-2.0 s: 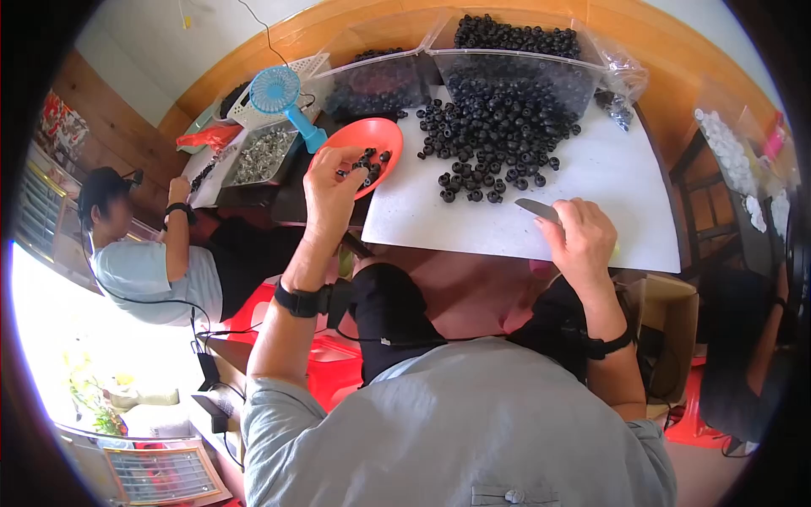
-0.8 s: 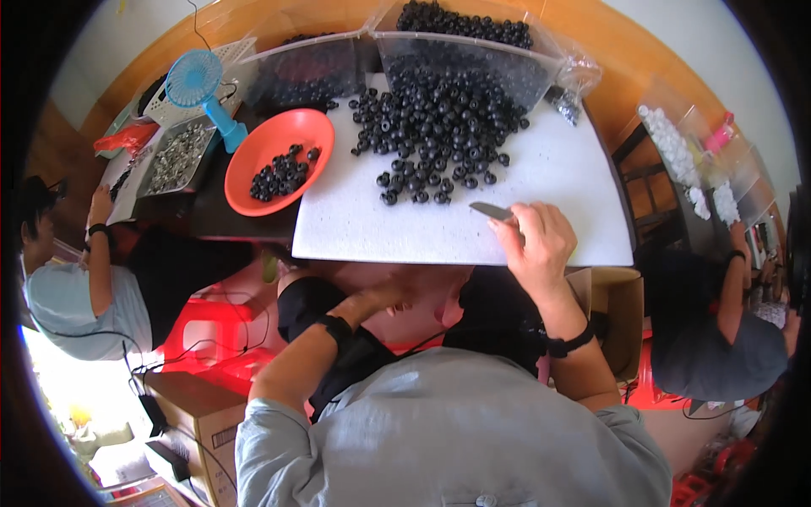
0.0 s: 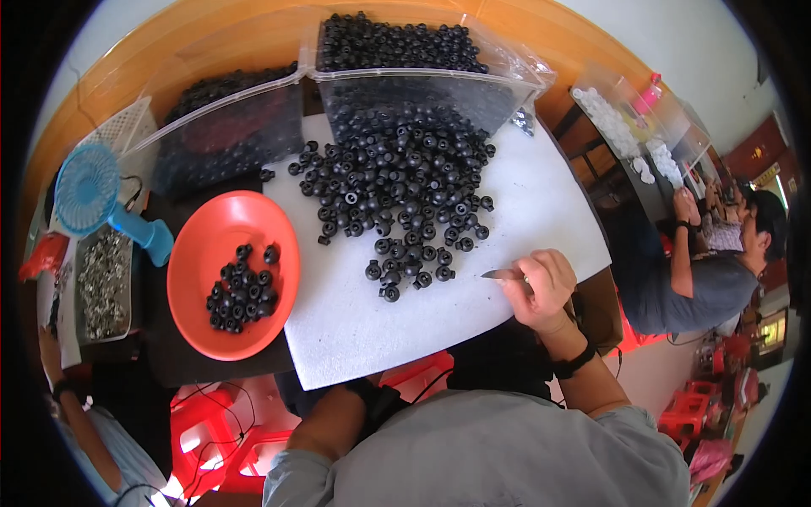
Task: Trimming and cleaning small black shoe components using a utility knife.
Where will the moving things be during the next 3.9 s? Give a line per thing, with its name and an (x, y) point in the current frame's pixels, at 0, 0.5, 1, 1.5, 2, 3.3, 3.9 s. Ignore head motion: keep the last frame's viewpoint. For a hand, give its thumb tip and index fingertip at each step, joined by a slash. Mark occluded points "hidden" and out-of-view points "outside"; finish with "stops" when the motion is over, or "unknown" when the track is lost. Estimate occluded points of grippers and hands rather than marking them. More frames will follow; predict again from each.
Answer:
knife with pale yellow handle: (514, 275) (502, 275) (483, 277) (479, 271) (485, 263) (495, 267) (504, 266)
left hand: (410, 359)/(408, 363) (401, 357)/(401, 361) (373, 363)/(374, 369) (340, 358)/(338, 354) (318, 366)/(301, 345) (371, 394)/(362, 385) (336, 394)/(339, 392)
right hand: (512, 273)/(522, 266) (506, 271)/(517, 266) (485, 283)/(496, 278) (480, 280)/(489, 273) (483, 267)/(494, 263) (489, 271)/(502, 263) (495, 266)/(511, 259)

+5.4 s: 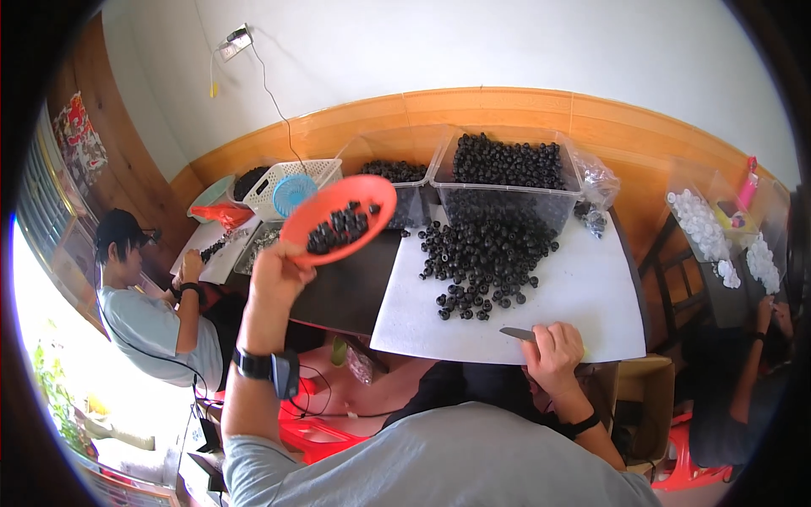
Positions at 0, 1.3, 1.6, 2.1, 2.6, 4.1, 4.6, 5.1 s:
knife with pale yellow handle: (535, 337) (559, 310) (594, 271) (587, 264) stops
orange plastic bowl: (338, 221) (334, 278) stops
round black component: (404, 233) (404, 233) (404, 233) (401, 235) (422, 240) hidden hidden hidden
left hand: (296, 247)/(296, 240) (298, 306)/(295, 297) (318, 303)/(306, 281) (407, 247)/(399, 230) (422, 247)/(423, 232) (456, 252)/(451, 232) (480, 257)/(476, 231) (470, 320)/(440, 259)
right hand: (531, 338)/(539, 330) (554, 326)/(555, 319) (589, 278)/(597, 273) (575, 240)/(578, 249) (570, 246)/(573, 251) stops

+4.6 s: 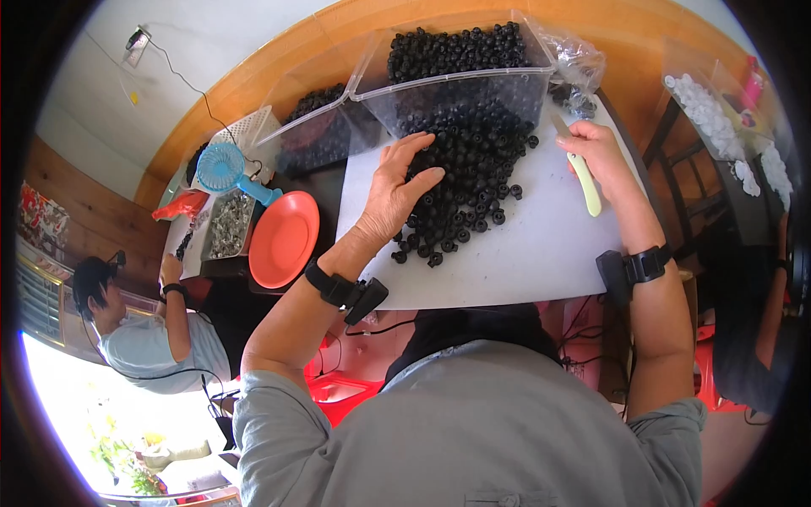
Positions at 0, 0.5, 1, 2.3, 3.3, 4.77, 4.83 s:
orange plastic bowl: (284, 240) (284, 240) (284, 240) (284, 240) (288, 234) (309, 212) (309, 212)
left hand: (437, 172)/(428, 140) (443, 250)/(389, 185) (455, 231)/(406, 166) (328, 177)/(334, 167) (274, 273)/(268, 267) (274, 254)/(261, 247) (274, 257)/(262, 249)

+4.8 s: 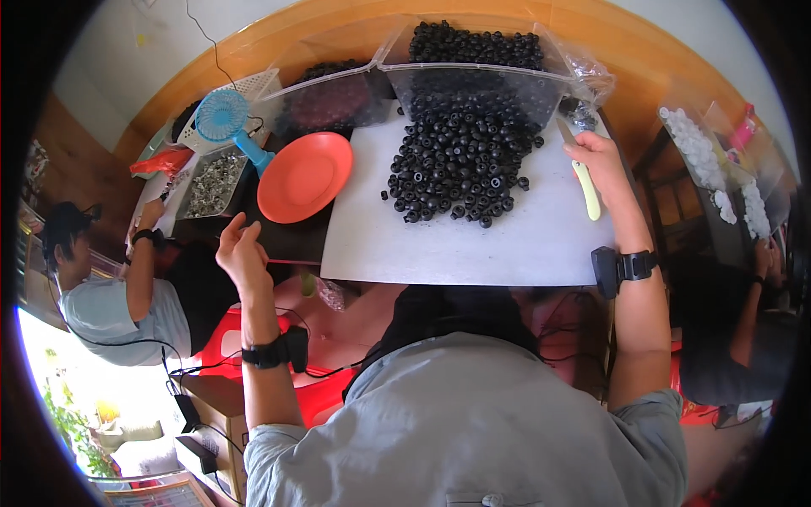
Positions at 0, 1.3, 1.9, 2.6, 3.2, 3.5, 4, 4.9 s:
knife with pale yellow handle: (579, 167) (444, 220) (594, 214) (567, 204) (525, 222) stops
small black component: (384, 195) (384, 195) (384, 195) (368, 195) (495, 227) (511, 225) (530, 215) hidden
round black component: hidden hidden hidden hidden (458, 258) (477, 256) (490, 248) (465, 234)
left hand: (259, 221)/(246, 211) (360, 215)/(368, 195) (380, 201)/(373, 186) (374, 202)/(367, 197) (484, 223)/(486, 237) (497, 217)/(498, 238) (517, 213)/(526, 231) (487, 192)/(520, 204)
right hand: (564, 145)/(567, 151) (453, 224)/(459, 215) (586, 190)/(593, 185) (560, 202)/(572, 194) (503, 221)/(503, 208) (515, 232)/(515, 223) (533, 220)/(542, 214) (564, 130)/(570, 124)

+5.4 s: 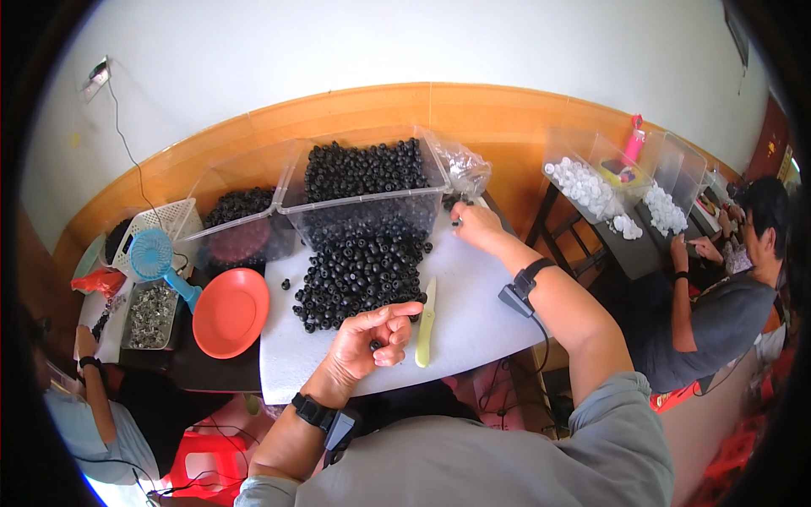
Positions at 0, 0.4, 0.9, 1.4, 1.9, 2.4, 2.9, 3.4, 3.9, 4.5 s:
knife with pale yellow handle: (427, 322) (427, 322) (436, 311) (464, 309) (469, 293) (453, 306) (397, 317) (373, 329) (364, 341) (358, 343)
round black component: (376, 345) (370, 344) (351, 351) (332, 357) (314, 363) (315, 354) (322, 346) (335, 343) stops
left hand: (383, 309)/(418, 307) (370, 303)/(407, 302) (337, 334)/(336, 315) (333, 353)/(326, 325) (313, 373)/(306, 356) (312, 360)/(316, 346) (313, 346)/(323, 330) (330, 344)/(339, 325) (335, 349)/(345, 330) (335, 348)/(345, 332)
right hand: (456, 230)/(457, 219) (423, 303)/(432, 295) (437, 319)/(439, 307) (473, 306)/(471, 289) (468, 298)/(470, 274) (456, 281)/(438, 275) (397, 321)/(398, 312) (374, 332)/(386, 333) (367, 340)/(389, 343) (361, 342)/(387, 346)

